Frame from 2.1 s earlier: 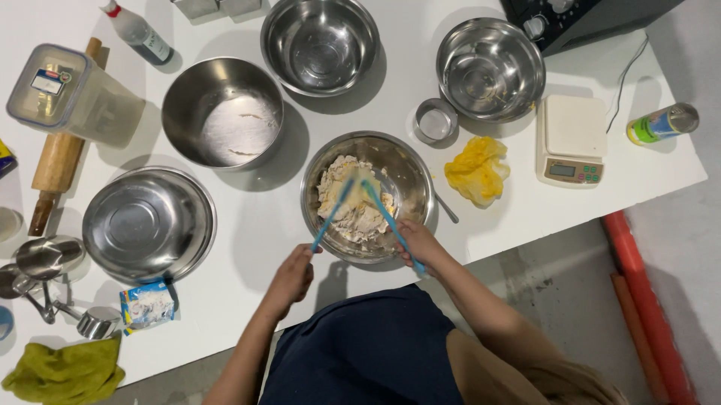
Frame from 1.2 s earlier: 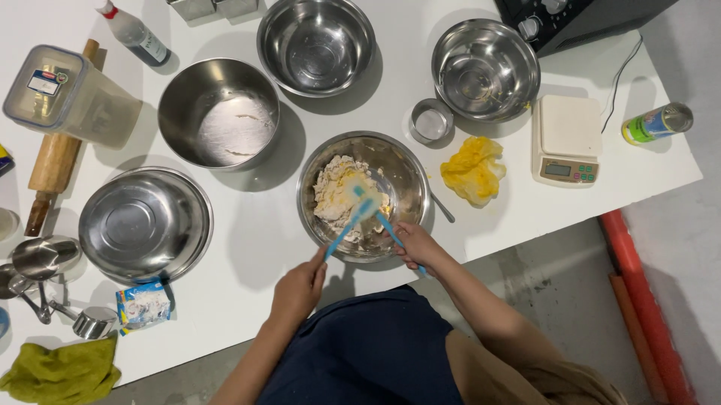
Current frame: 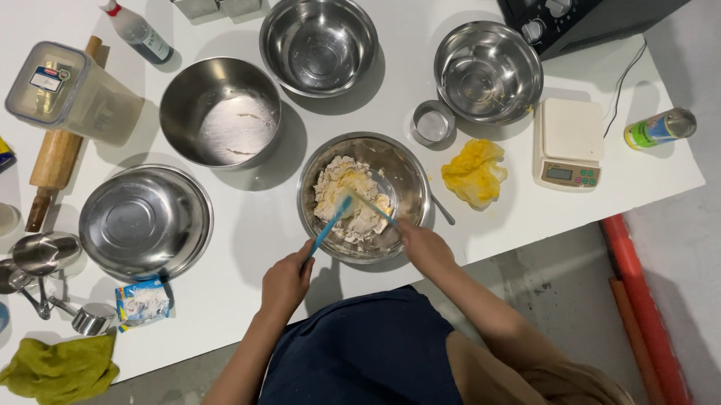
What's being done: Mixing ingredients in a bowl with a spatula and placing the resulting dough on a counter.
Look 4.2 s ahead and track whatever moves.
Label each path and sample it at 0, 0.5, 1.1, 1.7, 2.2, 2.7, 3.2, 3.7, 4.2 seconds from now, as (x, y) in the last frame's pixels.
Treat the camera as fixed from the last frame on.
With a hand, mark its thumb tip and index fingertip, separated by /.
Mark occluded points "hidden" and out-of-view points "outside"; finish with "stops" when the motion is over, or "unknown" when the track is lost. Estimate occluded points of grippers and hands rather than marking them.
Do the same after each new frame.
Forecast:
blue-handled silicone spatula: (327, 228) (300, 217) (332, 196) (324, 190) (383, 115) (417, 45) (404, 20) (301, 36) (244, 86)
blue-handled silicone spatula: (385, 218) (405, 227) (431, 202) (459, 207) (530, 172) (496, 189) (541, 165) (456, 96) (420, 120)
small steel bowl with butter residue: (488, 72) (488, 72) (488, 72) (488, 72) (488, 72) (482, 65) (484, 55) (439, 127) (384, 172)
lump of pale dough: (351, 199) (349, 199) (359, 215) stops
left hand: (311, 261)/(313, 239) (288, 251)/(287, 243) (315, 234)/(316, 232) (323, 225)/(310, 225) (375, 157)/(362, 171) (417, 72)/(413, 81) (427, 71)/(423, 67) (343, 129)/(330, 131) (294, 171)/(277, 183)
right hand: (404, 235)/(396, 223) (423, 231)/(423, 242) (449, 223)/(442, 207) (480, 227)/(470, 210) (551, 191)/(537, 178) (521, 205)/(509, 203) (566, 186)/(553, 175) (519, 97)/(477, 87) (481, 120)/(439, 114)

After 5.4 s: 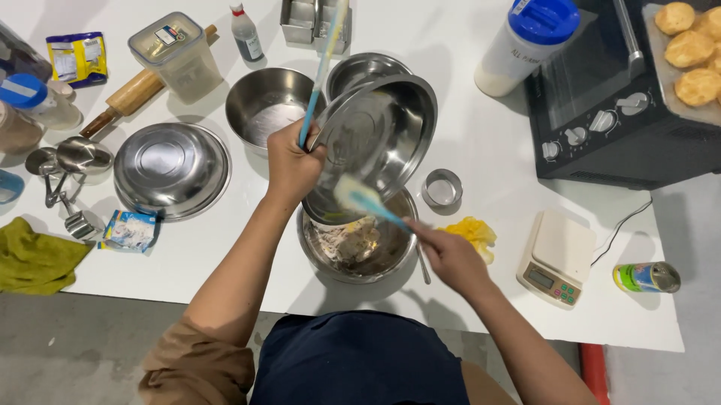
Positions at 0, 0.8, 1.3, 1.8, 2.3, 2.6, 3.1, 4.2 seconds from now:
blue-handled silicone spatula: (319, 81) (292, 79) (283, 73) (270, 69) (317, 61) (383, 65) (434, 95) (461, 150)
blue-handled silicone spatula: (394, 219) (388, 235) (385, 230) (373, 221) (382, 246) (379, 268) (477, 251) (511, 187)
small steel bowl with butter residue: (370, 149) (367, 136) (375, 139) (366, 122) (391, 92) (442, 109) (471, 142) (483, 137)
left hand: (318, 149)/(309, 145) (312, 142)/(302, 149) (320, 139)/(305, 143) (311, 130)/(300, 139) (343, 95)/(334, 99) (410, 109)/(398, 115) (451, 130)/(439, 130) (430, 147)/(436, 137)
right hand: (420, 243)/(405, 219) (408, 262)/(400, 238) (399, 258)/(393, 229) (391, 252)/(386, 225) (409, 278)/(395, 253) (402, 289)/(390, 272) (501, 277)/(492, 258) (520, 212)/(518, 196)

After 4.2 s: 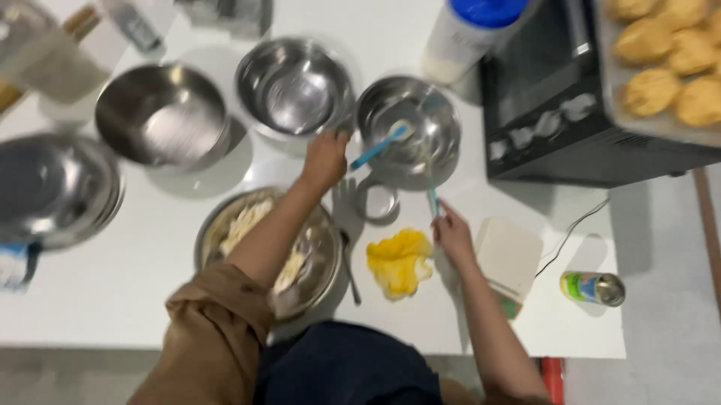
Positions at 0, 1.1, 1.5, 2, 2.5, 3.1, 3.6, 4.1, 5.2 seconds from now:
blue-handled silicone spatula: (431, 191) (389, 207) (304, 268) (253, 246) (224, 282) (258, 256) (230, 257) (277, 309) (234, 272)
large steel mixing bowl: (270, 254) (297, 265) (277, 262) (268, 261) (238, 260) (228, 275) (232, 277) (231, 273) (225, 264)
lump of pale dough: (259, 242) (259, 242) (259, 242) (228, 263) (215, 264) (226, 269) (210, 278) (233, 270) (220, 251)
left hand: (337, 152)/(343, 140) (240, 273)/(241, 261) (215, 274)/(214, 267) (208, 266)/(207, 259) (168, 243)/(180, 241) (166, 247)/(168, 233) (168, 246)/(171, 232) (172, 240)/(172, 228) (160, 239)/(162, 223)
right hand: (439, 219)/(439, 200) (394, 239)/(397, 226) (322, 294)/(318, 273) (263, 253)/(257, 241) (251, 317)/(234, 290) (276, 275)/(269, 257) (248, 269)/(229, 254) (291, 311)/(280, 307) (252, 287)/(248, 267)

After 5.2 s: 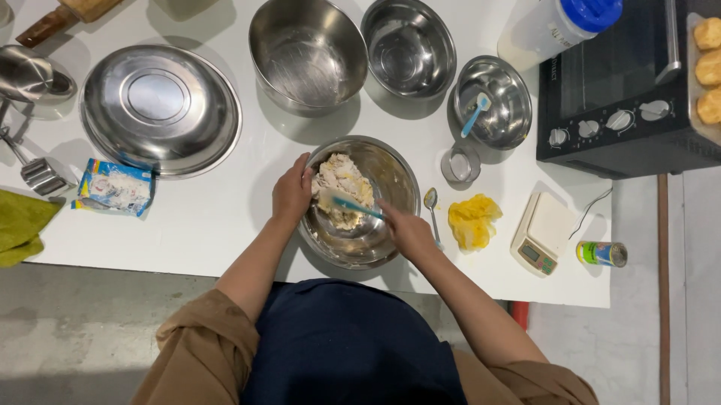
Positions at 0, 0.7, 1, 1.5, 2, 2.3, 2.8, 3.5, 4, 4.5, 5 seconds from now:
blue-handled silicone spatula: (367, 210) (364, 216) (363, 244) (358, 214) (408, 226) (425, 208) (407, 180) (424, 171) (411, 190) (398, 192) (411, 192)
large steel mixing bowl: (358, 202) (357, 202) (360, 202) (363, 202) (360, 203) (376, 213) (402, 214) (402, 195) (408, 204) stops
lump of pale dough: (342, 190) (341, 189) (340, 197) (341, 196) (350, 205) (361, 211) (356, 207) (369, 193) (365, 214) stops
left hand: (309, 170)/(307, 154) (308, 170)/(306, 154) (307, 168)/(306, 154) (309, 171)/(306, 157) (318, 175)/(305, 165) (337, 177)/(326, 172) (390, 177)/(384, 165) (388, 160)/(385, 147) (396, 168)/(398, 156) (400, 167)/(400, 156) (401, 172)/(403, 159)
right hand: (387, 226)/(382, 207) (377, 238)/(355, 206) (381, 253)/(360, 235) (367, 234)/(355, 207) (418, 249)/(401, 232) (433, 223)/(426, 206) (395, 188)/(381, 180) (437, 191)/(422, 168) (414, 195)/(390, 185) (413, 208)/(399, 184) (413, 199)/(400, 184)

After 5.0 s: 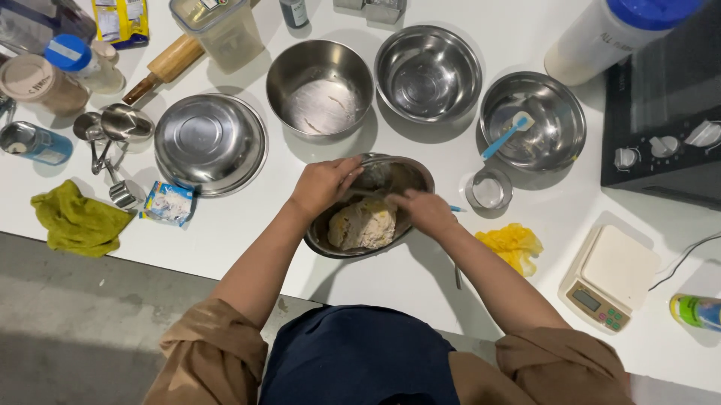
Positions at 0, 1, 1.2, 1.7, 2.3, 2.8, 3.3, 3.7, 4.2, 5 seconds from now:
blue-handled silicone spatula: (403, 201) (390, 207) (405, 195) (395, 203) (390, 205) (381, 200) (376, 210) (458, 200) (452, 202) (448, 193)
large steel mixing bowl: (370, 206) (367, 205) (367, 207) (369, 205) (383, 201) (381, 198) (382, 198) (387, 205) stops
lump of pale dough: (363, 224) (356, 225) (359, 225) (360, 221) (381, 222) (372, 218) (375, 215) (393, 215) (399, 219) (400, 216)
left hand: (357, 171)/(359, 159) (358, 176)/(360, 164) (357, 174)/(360, 162) (361, 171)/(362, 161) (367, 160)/(368, 149) (366, 163)/(368, 153) (371, 161)/(372, 151) (386, 168)/(389, 158) stops
right hand: (407, 209)/(390, 193) (389, 214)/(374, 210) (399, 203)/(380, 193) (397, 209)/(382, 200) (381, 211)/(375, 205) (371, 206)/(370, 205) (368, 216)/(364, 212) (453, 201)/(438, 178) (441, 203)/(428, 177) (435, 198)/(425, 176)

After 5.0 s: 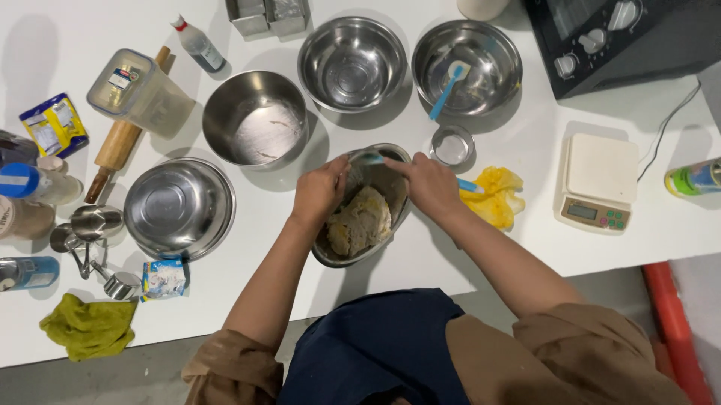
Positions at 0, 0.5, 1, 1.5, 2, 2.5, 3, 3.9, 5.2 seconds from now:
blue-handled silicone spatula: (415, 170) (406, 215) (423, 217) (425, 179) (413, 211) (434, 199) (406, 215) (370, 145) (386, 172)
large steel mixing bowl: (360, 206) (364, 204) (360, 176) (354, 175) (351, 177) (335, 166) (322, 163) (321, 167) (316, 158)
lump of pale dough: (358, 222) (361, 220) (355, 200) (357, 202) (359, 210) (364, 214) stops
left hand: (347, 171)/(346, 161) (336, 177)/(344, 162) (327, 177)/(339, 160) (330, 183)/(347, 161) (317, 182)/(330, 163) (309, 184)/(325, 163) (286, 180)/(302, 157) (262, 187)/(254, 158) (246, 177)/(237, 147)
right hand: (405, 179)/(386, 163) (409, 216)/(397, 207) (429, 228)/(412, 210) (417, 184)/(406, 169) (410, 214)/(398, 205) (433, 205)/(421, 194) (410, 217)/(396, 210) (389, 167)/(358, 145) (399, 177)/(364, 168)

